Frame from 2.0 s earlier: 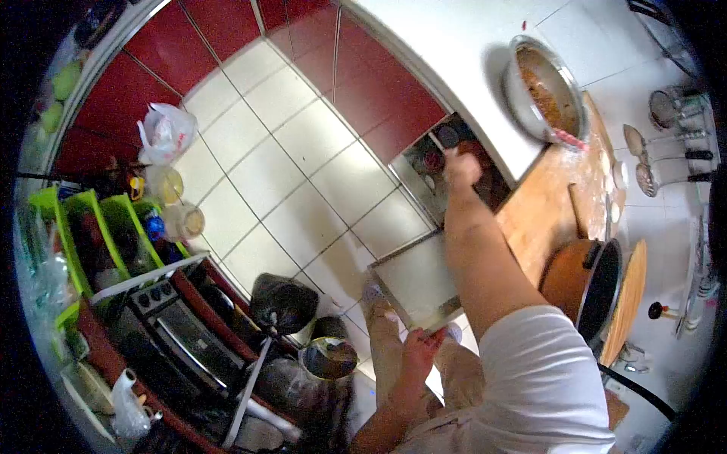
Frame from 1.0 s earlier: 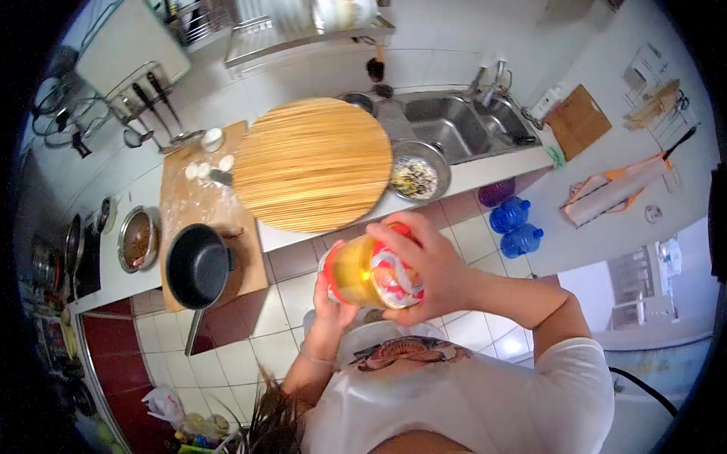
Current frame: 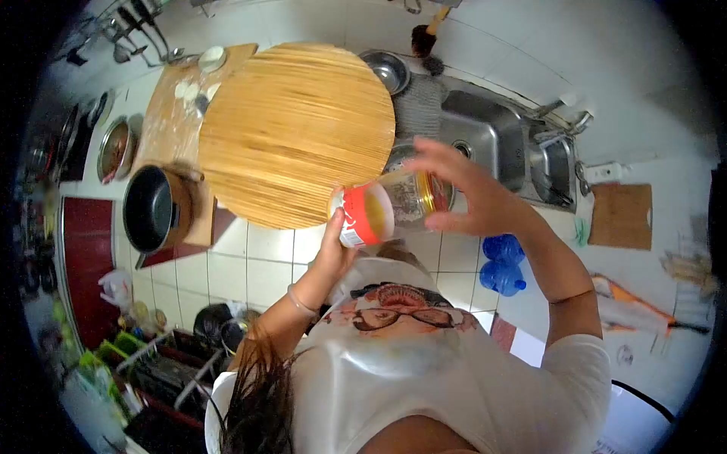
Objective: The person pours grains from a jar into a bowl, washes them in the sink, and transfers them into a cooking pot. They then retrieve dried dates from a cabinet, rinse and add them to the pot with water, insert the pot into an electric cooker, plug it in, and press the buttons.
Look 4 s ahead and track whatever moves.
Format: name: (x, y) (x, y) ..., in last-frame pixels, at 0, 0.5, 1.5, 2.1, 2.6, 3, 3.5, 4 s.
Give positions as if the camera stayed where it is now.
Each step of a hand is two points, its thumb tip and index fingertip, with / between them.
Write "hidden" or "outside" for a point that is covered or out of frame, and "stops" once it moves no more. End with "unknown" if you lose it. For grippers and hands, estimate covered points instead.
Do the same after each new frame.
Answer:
clear grain jar with red label: (381, 209) (403, 213) (402, 210) (406, 227) (418, 234) (391, 262) (234, 369) (153, 393)
gold and red jar lid: (434, 193) (485, 186) (506, 177) (448, 206) (462, 206) (427, 233) (222, 343) (135, 375)
left hand: (332, 207)/(351, 192) (369, 240)/(363, 217) (381, 230)/(364, 215) (358, 246)/(372, 221) (369, 255)/(378, 223) (345, 285)/(358, 249) (239, 394)/(216, 361) (166, 412)/(157, 389)
right hand: (430, 222)/(413, 159) (490, 211)/(478, 175) (506, 199)/(503, 155) (455, 231)/(425, 190) (461, 225)/(429, 186) (431, 261)/(389, 220) (237, 361)/(185, 316) (145, 383)/(119, 357)

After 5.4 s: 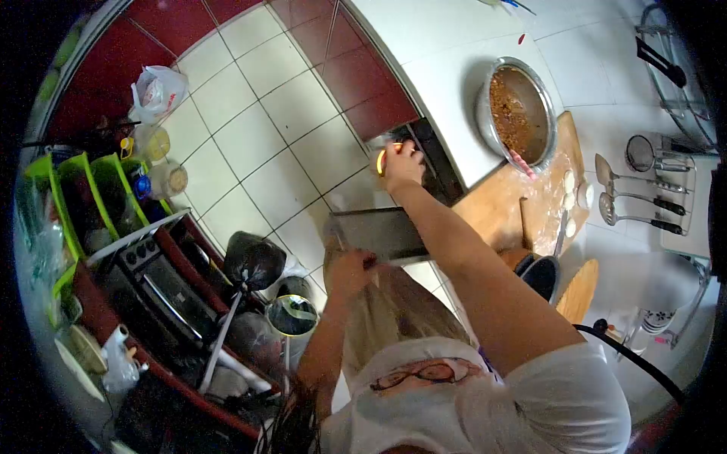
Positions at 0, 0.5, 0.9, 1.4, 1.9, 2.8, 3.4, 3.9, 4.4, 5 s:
red cabinet door with grey inner face: (381, 235) (382, 230) (379, 226) (413, 192) hidden hidden hidden hidden hidden hidden
steel bowl of mixed grains: (534, 358) (534, 358) (534, 358) (534, 358) (534, 358) (547, 366) (549, 362) (554, 362) stops
left hand: (381, 264)/(373, 259) (378, 267)/(371, 258) (380, 269)/(373, 255) (364, 200)/(358, 178) (496, 397)/(497, 390) (544, 379)/(542, 375) (548, 374)/(545, 372) (552, 372)/(549, 371) stops
right hand: (382, 182)/(389, 147) (426, 138)/(434, 134) (423, 137)/(431, 135) (402, 269)/(415, 250) (526, 426)/(529, 423) (554, 396)/(554, 394) (567, 367)/(568, 364) (559, 363)/(561, 360) (556, 367)/(557, 366) (559, 364)/(559, 360)

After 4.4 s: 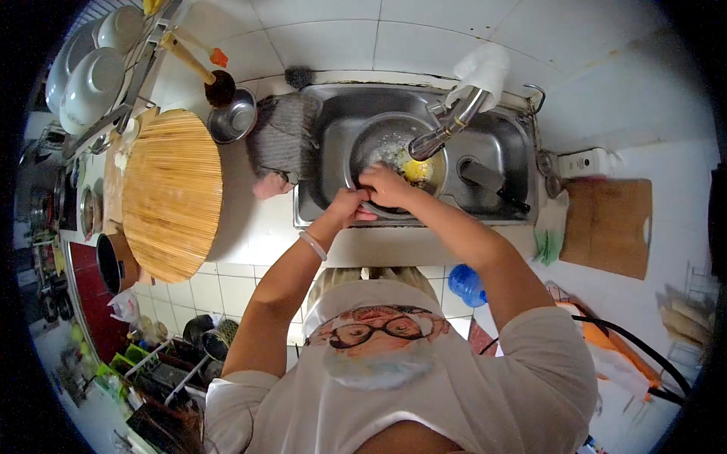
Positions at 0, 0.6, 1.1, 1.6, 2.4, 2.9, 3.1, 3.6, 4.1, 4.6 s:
steel bowl of mixed grains: (396, 165) (377, 167) (368, 162) (377, 170) (383, 174) (376, 172) (377, 170) (379, 169) (378, 164) (370, 165)
left hand: (370, 193)/(371, 195) (360, 194)/(358, 196) (358, 191)/(360, 195) (361, 197)/(363, 198) (357, 195)/(358, 198) (355, 196)/(355, 201) (355, 197)/(355, 201) (359, 198)/(361, 200) (359, 195)/(360, 199) (350, 202)/(352, 198)
right hand: (369, 186)/(366, 181) (373, 172)/(378, 163) (371, 182)/(370, 173) (379, 163)/(373, 149) (386, 185)/(379, 173) (372, 207)/(364, 203) (383, 186)/(376, 175) (370, 192)/(366, 184) (432, 143)/(434, 145) (459, 113)/(452, 119)

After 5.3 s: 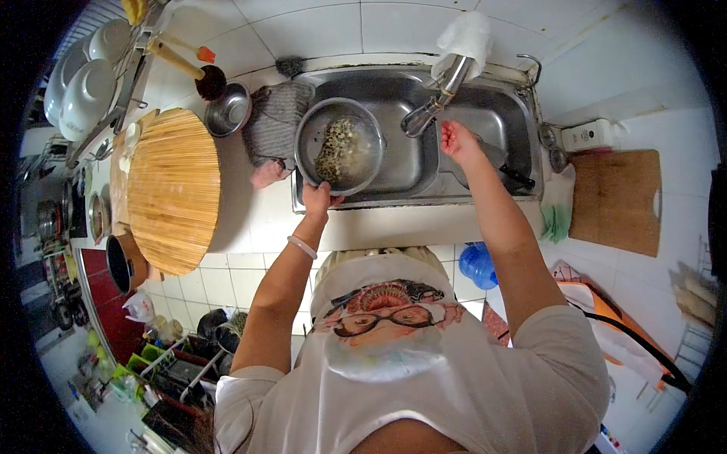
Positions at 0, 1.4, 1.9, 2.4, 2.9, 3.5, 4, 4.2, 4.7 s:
steel bowl of mixed grains: (338, 146) (332, 138) (333, 130) (333, 124) (331, 122) (333, 129) (362, 152) (368, 148) (383, 153)
left hand: (328, 184)/(319, 172) (327, 181)/(315, 167) (328, 174)/(317, 162) (324, 170)/(310, 156) (321, 169)/(295, 150) (324, 173)/(312, 159) (351, 182)/(357, 182) (354, 181)/(359, 182) (361, 180)/(362, 183)
right hand: (449, 119)/(443, 123) (352, 144)/(355, 123) (343, 135)/(350, 113) (337, 131)/(352, 105) (333, 129)/(350, 104) (336, 132)/(352, 109) (432, 127)/(432, 120) (443, 104)/(445, 98) (392, 153)/(402, 143)

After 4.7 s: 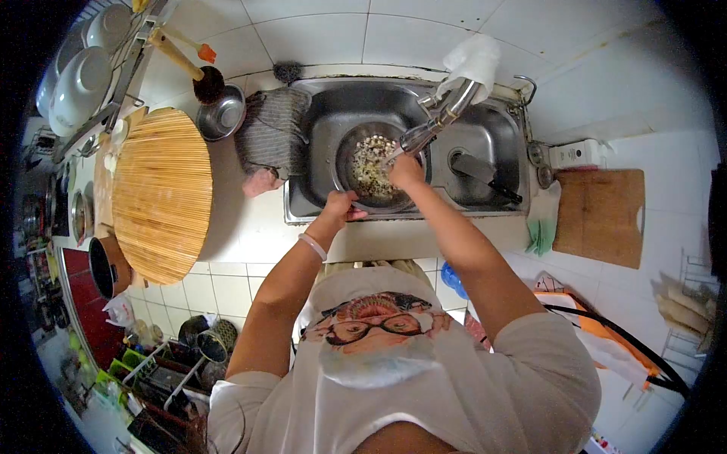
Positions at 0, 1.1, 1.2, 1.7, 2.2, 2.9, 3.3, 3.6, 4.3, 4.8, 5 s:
steel bowl of mixed grains: (379, 167) (384, 162) (385, 160) (385, 160) (376, 156) (373, 162) (370, 160) (360, 159) (345, 154) stops
left hand: (356, 193)/(356, 197) (360, 192)/(360, 194) (362, 190)/(360, 191) (363, 191)/(363, 192) (360, 189)/(360, 192) (356, 192)/(358, 196) (355, 194)/(357, 195) (349, 195)/(349, 196) (341, 195)/(335, 184) (339, 192)/(328, 182) (338, 192)/(326, 179)
right hand: (387, 168)/(397, 157) (380, 158)/(375, 143) (392, 153)/(393, 140) (359, 175)/(350, 165) (401, 176)/(405, 154) (393, 146)/(394, 144) (423, 125)/(416, 124) (438, 106)/(432, 108) (375, 150)/(380, 134) (359, 152)/(364, 135) (356, 150)/(361, 133)

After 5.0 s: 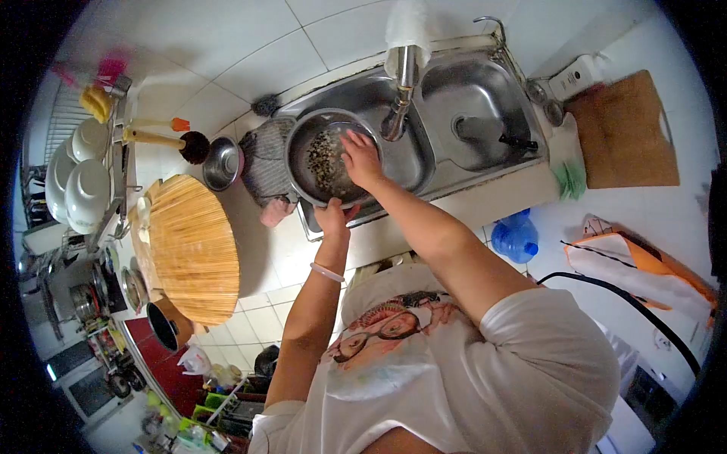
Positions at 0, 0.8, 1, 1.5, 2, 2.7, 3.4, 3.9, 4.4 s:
steel bowl of mixed grains: (333, 158) (330, 153) (328, 152) (326, 150) (325, 148) (322, 141) (321, 139) stops
left hand: (339, 200)/(327, 191) (335, 196)/(323, 187) (334, 194)/(321, 186) (331, 191)/(317, 185) (329, 192)/(309, 181) (323, 188)/(302, 177) (323, 189)/(294, 174) (320, 186)/(288, 173) (320, 184)/(287, 171)
right hand: (344, 155)/(343, 137) (340, 148)/(341, 127) stops

